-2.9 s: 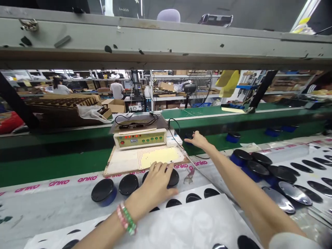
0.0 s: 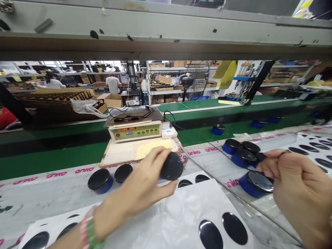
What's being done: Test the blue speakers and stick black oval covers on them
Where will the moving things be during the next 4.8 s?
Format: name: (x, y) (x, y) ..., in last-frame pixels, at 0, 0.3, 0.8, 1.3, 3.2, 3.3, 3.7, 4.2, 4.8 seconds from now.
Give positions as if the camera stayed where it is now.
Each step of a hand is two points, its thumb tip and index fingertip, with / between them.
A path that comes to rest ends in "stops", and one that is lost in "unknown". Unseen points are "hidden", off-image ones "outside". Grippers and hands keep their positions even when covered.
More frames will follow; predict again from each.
blue speaker with black top: (145, 170) (145, 170) (145, 170) (145, 170) (145, 170) (145, 170) (145, 170) (145, 170) (146, 162)
blue speaker with black top: (171, 167) (182, 160) (178, 161) stops
blue speaker with black top: (256, 184) (256, 184) (265, 169) (168, 187) outside (104, 238) (88, 160) (83, 183) (61, 190)
black test cable: (218, 150) (218, 159) (203, 181) hidden (175, 158) (173, 157) (186, 158) (200, 159) (189, 160)
left hand: (172, 175)/(172, 149) (196, 163)/(195, 147) (286, 195)/(267, 163) (156, 167)/(180, 179) outside/(151, 219) (122, 235)/(123, 197) (99, 163)/(92, 150) (98, 186)/(102, 166) (134, 180)/(133, 162)
right hand: (281, 152)/(266, 156) (272, 178)/(260, 178) (210, 218)/(199, 212) unknown

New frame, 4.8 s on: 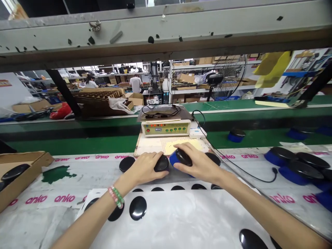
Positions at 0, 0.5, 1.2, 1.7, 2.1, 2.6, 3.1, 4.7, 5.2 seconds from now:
blue speaker with black top: (142, 169) (142, 169) (142, 169) (144, 169) (174, 164) (178, 163) stops
blue speaker with black top: (161, 164) (160, 167) (160, 167) (158, 168) (186, 157) (227, 178) (225, 187) (172, 219) hidden
blue speaker with black top: (181, 158) (179, 212) (181, 226) (179, 221) (179, 221) (179, 221) (183, 221) (149, 216) (149, 216)
blue speaker with black top: (127, 164) (127, 164) (127, 164) (127, 164) (127, 164) (145, 167) (163, 160) stops
blue speaker with black top: (237, 135) (237, 135) (237, 135) (237, 135) (237, 135) (237, 135) (237, 135) (237, 135) (211, 136)
left hand: (167, 172)/(165, 156) (185, 236)/(176, 180) (164, 228)/(161, 192) (145, 176)/(151, 158) (176, 173)/(179, 155) (145, 173)/(152, 157) (187, 248)/(184, 197) outside/(225, 238) unknown
right hand: (175, 165)/(173, 149) (188, 213)/(175, 191) (181, 233)/(165, 211) (155, 173)/(151, 159) (186, 155)/(181, 148) (229, 177)/(221, 169) (229, 192)/(221, 182) unknown

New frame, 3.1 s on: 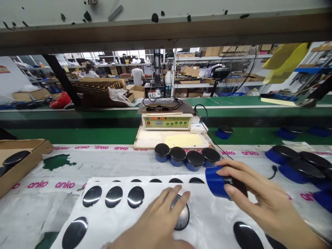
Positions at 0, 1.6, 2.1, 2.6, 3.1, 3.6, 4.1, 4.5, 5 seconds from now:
blue speaker with black top: (224, 183) (169, 210) hidden hidden (192, 225) (191, 223) (189, 221) (189, 219) (188, 213)
blue speaker with black top: (179, 212) (147, 207) stops
blue speaker with black top: (224, 132) (224, 132) (216, 132) (277, 152) (282, 156) stops
black oval cover: (248, 237) hidden hidden hidden (199, 213) (190, 217) (187, 215) (187, 213) (187, 210)
left hand: (182, 237)/(182, 190) outside/(220, 230) unknown

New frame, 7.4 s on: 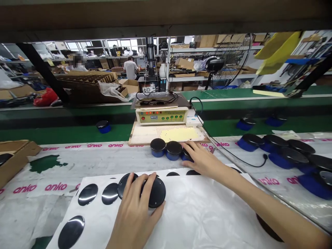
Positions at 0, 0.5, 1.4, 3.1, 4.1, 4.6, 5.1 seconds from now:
blue speaker with black top: (173, 150) (172, 150) (203, 212) (206, 218) (204, 217) (204, 214) (183, 173)
blue speaker with black top: (188, 154) (209, 150) stops
blue speaker with black top: (154, 192) (147, 189) (148, 195) stops
black oval cover: (269, 229) (269, 229) (269, 229) (249, 233) (206, 212) (205, 211) (184, 171)
left hand: (153, 195)/(154, 175) (148, 192)/(145, 172) (190, 230)/(186, 190) (212, 236)/(197, 195) (213, 233)/(196, 193) (211, 233)/(196, 195) (180, 186)/(194, 168)
right hand: (184, 159)/(181, 144) (172, 156)/(170, 139) (202, 211)/(198, 217) (262, 221)/(266, 236) (214, 204)/(219, 220) (209, 203)/(226, 215) (217, 211)/(212, 196)

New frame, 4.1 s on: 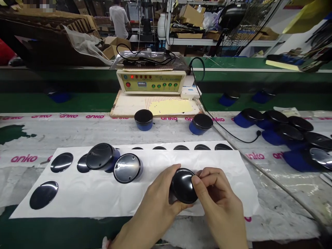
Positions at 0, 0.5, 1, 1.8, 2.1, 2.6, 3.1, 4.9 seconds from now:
blue speaker with black top: (183, 187) (183, 185) (162, 147) (47, 90) stops
blue speaker with black top: (102, 157) (102, 157) (102, 157) (102, 157) (138, 150) (123, 128) stops
blue speaker with black top: (128, 168) (128, 168) (128, 168) (128, 168) (158, 163) (165, 155) (144, 129) (144, 129)
blue speaker with black top: (144, 120) (144, 120) (144, 120) (144, 120) (144, 120) (137, 115) (134, 188) (97, 171)
black oval cover: (185, 185) (185, 184) (162, 144) (46, 86) stops
black oval cover: hidden hidden hidden hidden hidden (127, 163) hidden (138, 159)
white backing sheet of oval covers: (143, 183) (143, 183) (143, 183) (172, 178) (168, 183) stops
left hand: (190, 199)/(180, 166) (188, 199)/(179, 167) (159, 160)/(178, 142) (137, 182)/(141, 141) (141, 160)/(147, 136) (146, 120)/(140, 102) (134, 185)/(135, 158) (106, 173)/(95, 158)
right hand: (196, 177)/(198, 191) (191, 175)/(206, 186) (198, 182)/(196, 168) (198, 180)/(204, 153) (158, 175)/(151, 153) (165, 159)/(165, 135) (132, 186)/(128, 167) (149, 157)/(144, 163)

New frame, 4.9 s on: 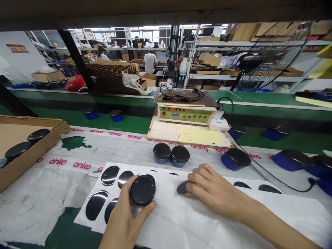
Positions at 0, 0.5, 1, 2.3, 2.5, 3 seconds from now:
blue speaker with black top: (235, 159) (235, 159) (215, 209) (196, 212) (191, 215) (193, 209)
blue speaker with black top: (143, 190) (165, 174) stops
black oval cover: (183, 187) hidden hidden (249, 209) (256, 203) (269, 220)
left hand: (150, 194)/(138, 177) (230, 188)/(230, 158) (242, 241)/(232, 203) (186, 230)/(189, 196) (178, 207)/(183, 197) (184, 205)/(189, 199)

